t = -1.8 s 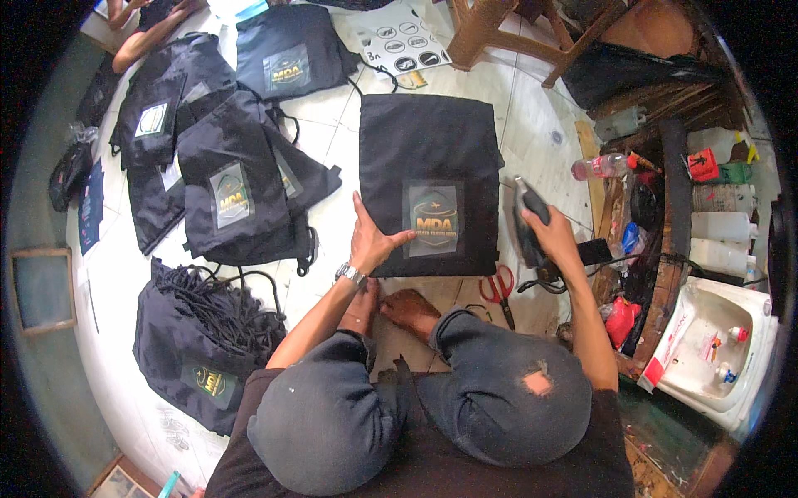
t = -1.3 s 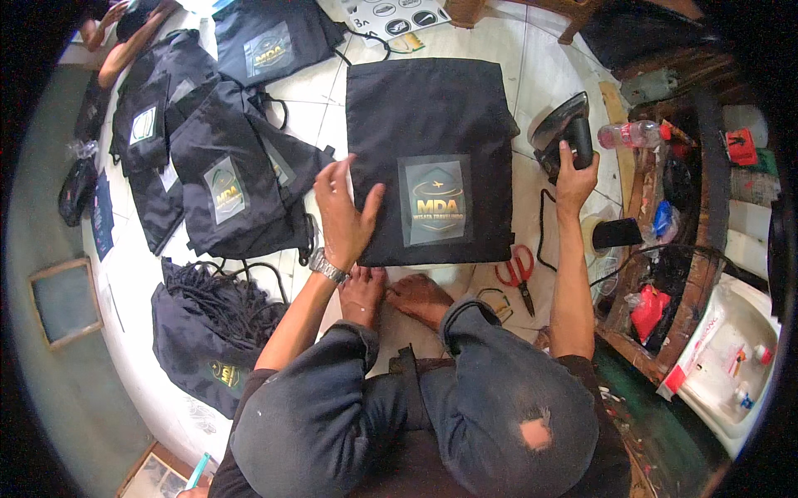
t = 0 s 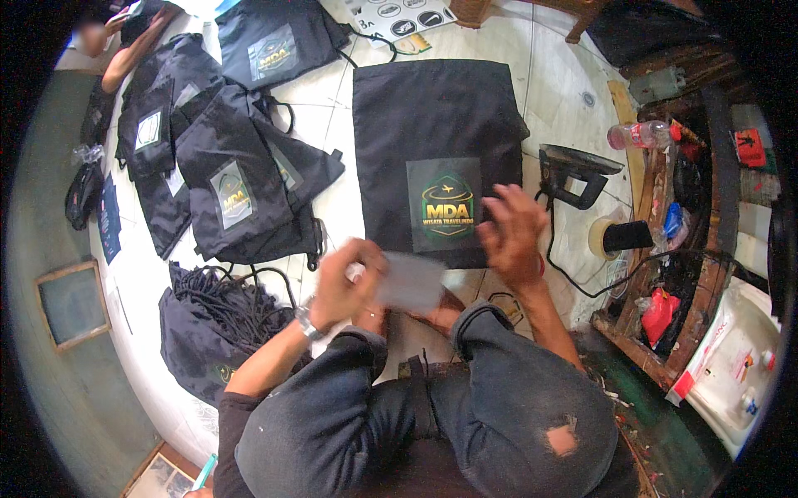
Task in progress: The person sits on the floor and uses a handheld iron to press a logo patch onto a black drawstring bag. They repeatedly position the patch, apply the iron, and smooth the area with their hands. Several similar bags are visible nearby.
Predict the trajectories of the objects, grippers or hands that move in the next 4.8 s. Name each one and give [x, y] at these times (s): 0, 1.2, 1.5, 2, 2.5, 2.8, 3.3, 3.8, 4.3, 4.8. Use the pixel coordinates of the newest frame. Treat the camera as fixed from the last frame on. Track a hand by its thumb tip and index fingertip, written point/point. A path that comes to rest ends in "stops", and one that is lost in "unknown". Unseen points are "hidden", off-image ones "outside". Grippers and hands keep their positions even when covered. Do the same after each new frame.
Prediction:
black handheld iron: [576, 174] [576, 174] [576, 174] [576, 174] [576, 174] [576, 174] [579, 174] [584, 167] [484, 207] [478, 225]
translucent cover sheet: hidden hidden hidden hidden hidden hidden hidden [379, 161] [417, 209] [417, 209]
left hand: [371, 266]/[371, 260] [406, 231]/[407, 204] [406, 225]/[408, 197] [407, 225]/[407, 197] [402, 230]/[424, 201] [401, 231]/[426, 201] [348, 163]/[342, 136] [378, 204]/[381, 191] [425, 238]/[424, 205] [425, 234]/[423, 190]
right hand: [482, 232]/[496, 199] [433, 248]/[438, 209] [429, 246]/[432, 207] [428, 236]/[434, 197] [520, 214]/[541, 190] [553, 219]/[576, 207] [577, 188]/[588, 192] [587, 175]/[589, 178] [489, 215]/[511, 199] [479, 231]/[506, 224]

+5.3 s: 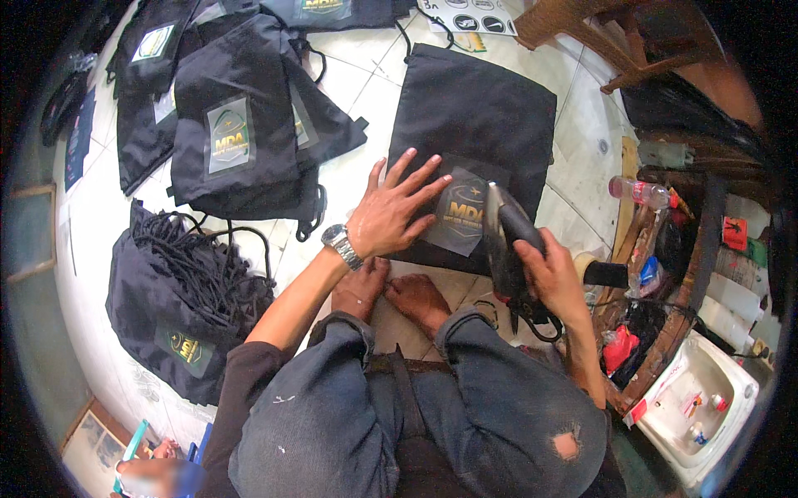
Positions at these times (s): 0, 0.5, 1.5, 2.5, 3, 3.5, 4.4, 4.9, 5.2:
black handheld iron: [509, 237] [469, 240] [593, 193] [583, 215] stops
black drawstring bag with logo: [471, 156] [471, 156] [471, 156] [471, 156] [471, 156] [471, 156] [462, 135] [87, 274] [175, 299]
translucent cover sheet: [461, 212] [461, 212] [480, 180] hidden hidden hidden hidden hidden hidden
left hand: [428, 218]/[449, 180] [426, 193]/[453, 170] [416, 171]/[416, 165] [443, 250]/[453, 205] [469, 256]/[486, 210] [463, 247]/[475, 205] [392, 195]/[464, 224] [67, 366]/[56, 355] [151, 379]/[133, 384]
right hand: [517, 244]/[524, 245] [465, 239]/[484, 248] [595, 203]/[590, 202] [572, 233]/[575, 228] [569, 232]/[573, 230] [568, 231]/[574, 228] outside [69, 296]/[67, 284] [227, 210]/[237, 204]

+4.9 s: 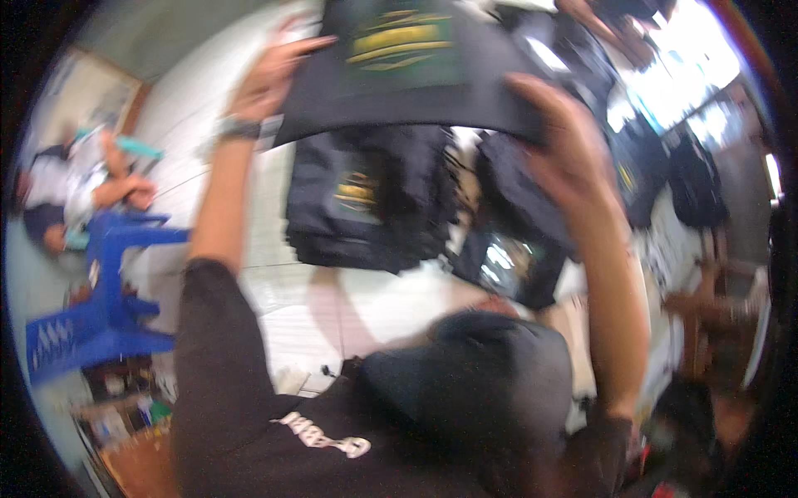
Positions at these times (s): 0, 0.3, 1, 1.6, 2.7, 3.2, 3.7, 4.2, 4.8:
black drawstring bag with logo: [405, 62] [354, 156] [365, 159] stops
black drawstring bag with logo: [517, 224] [517, 224] [523, 220] [639, 303] [601, 324] stops
clear transfer film: [505, 261] [505, 261] [505, 261] [505, 261] [557, 345] [562, 349] [589, 342] stops
left hand: [312, 38]/[302, 19] [276, 155]/[259, 131] [489, 213]/[484, 195] [604, 274]/[615, 239] [558, 329]/[583, 316] [567, 332]/[572, 327] [580, 323]/[601, 315] [556, 341]/[585, 328] [554, 341]/[585, 323]
right hand: [522, 96]/[506, 81] [515, 198]/[512, 200] [566, 240]/[568, 246] [662, 359]/[661, 361] [548, 357]/[558, 366] [546, 363]/[561, 368] [570, 356]/[583, 355] stops

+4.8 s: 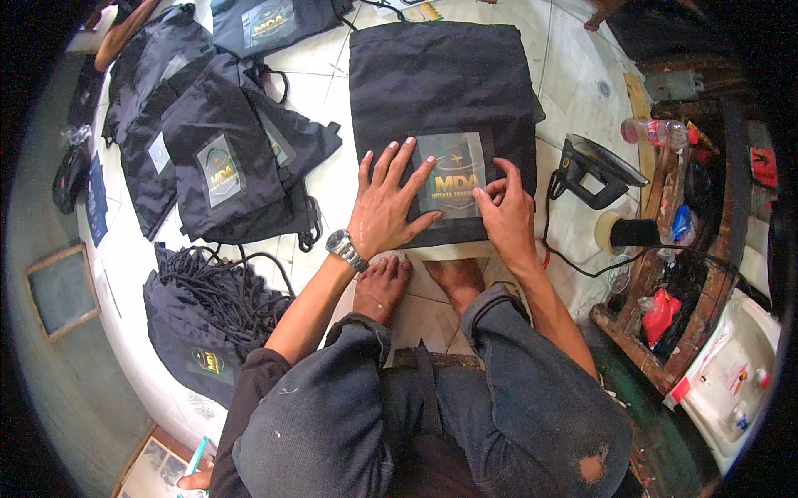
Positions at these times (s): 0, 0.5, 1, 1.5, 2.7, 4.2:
black handheld iron: [598, 171] [598, 171] [600, 168] [578, 169] [481, 227] [573, 218]
right hand: [477, 193]/[496, 161] [585, 204]/[590, 199] [599, 180]/[596, 183] [603, 165]/[592, 174] [477, 224]/[498, 223] [569, 197]/[575, 198]

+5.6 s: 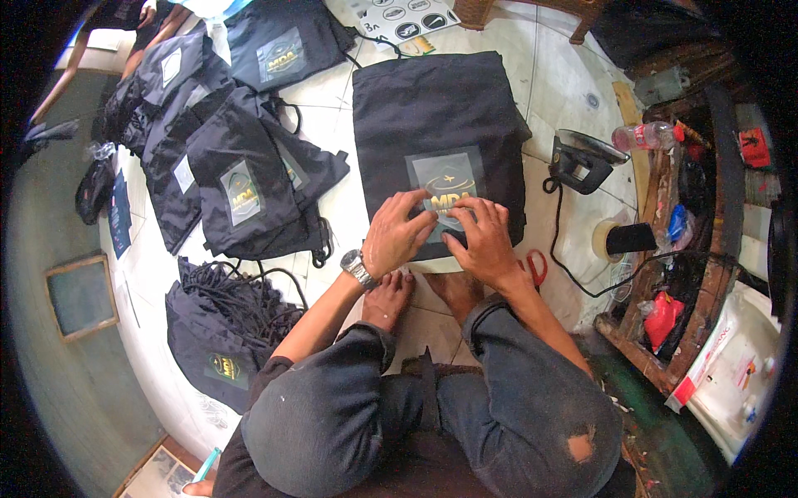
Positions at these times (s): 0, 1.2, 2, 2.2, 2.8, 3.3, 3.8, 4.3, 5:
translucent cover sheet: hidden hidden hidden hidden hidden hidden hidden [352, 170] [447, 197]
clear transfer film: [445, 189] [424, 214] [439, 280] [487, 264] hidden hidden hidden hidden hidden
left hand: [429, 228]/[427, 217] [415, 220]/[413, 214] [421, 274]/[423, 266] [404, 264]/[405, 253] [437, 231]/[425, 186] [436, 229]/[423, 183] [349, 138]/[331, 114] [333, 180]/[337, 158] [435, 227]/[425, 174]
right hand: [450, 235]/[454, 216] [443, 256]/[444, 240] [455, 265]/[459, 261] [501, 257]/[511, 254] [448, 227]/[463, 184] [571, 195]/[586, 199] [577, 186]/[591, 187] [573, 182]/[587, 186] [574, 177]/[585, 179]

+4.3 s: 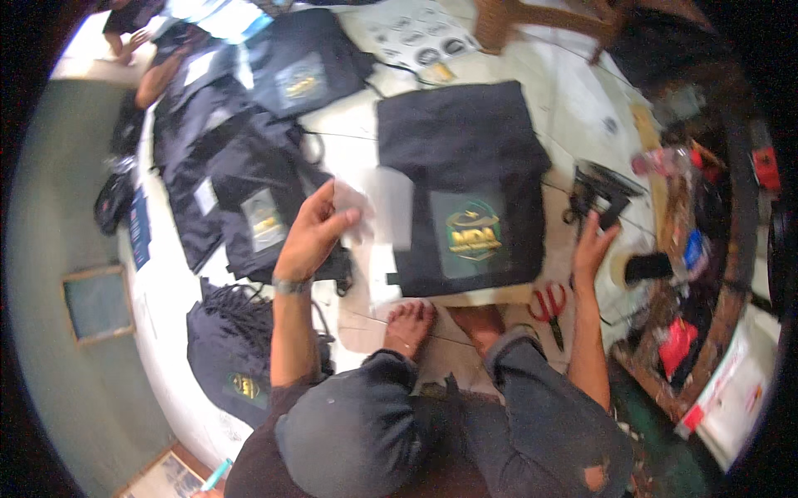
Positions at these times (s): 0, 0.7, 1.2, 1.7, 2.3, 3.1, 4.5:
black handheld iron: [603, 194] [604, 190] [607, 188] [522, 223] [474, 227] [561, 266] [461, 239]
translucent cover sheet: [377, 207] [470, 233] stops
left hand: [358, 217]/[361, 194] [457, 260]/[448, 208] [457, 258]/[447, 207] unknown
right hand: [593, 212]/[607, 214] [594, 207]/[604, 207] [603, 197]/[603, 195] [542, 202]/[544, 222] [483, 209]/[505, 220] [569, 233]/[576, 245] [451, 239]/[475, 241]

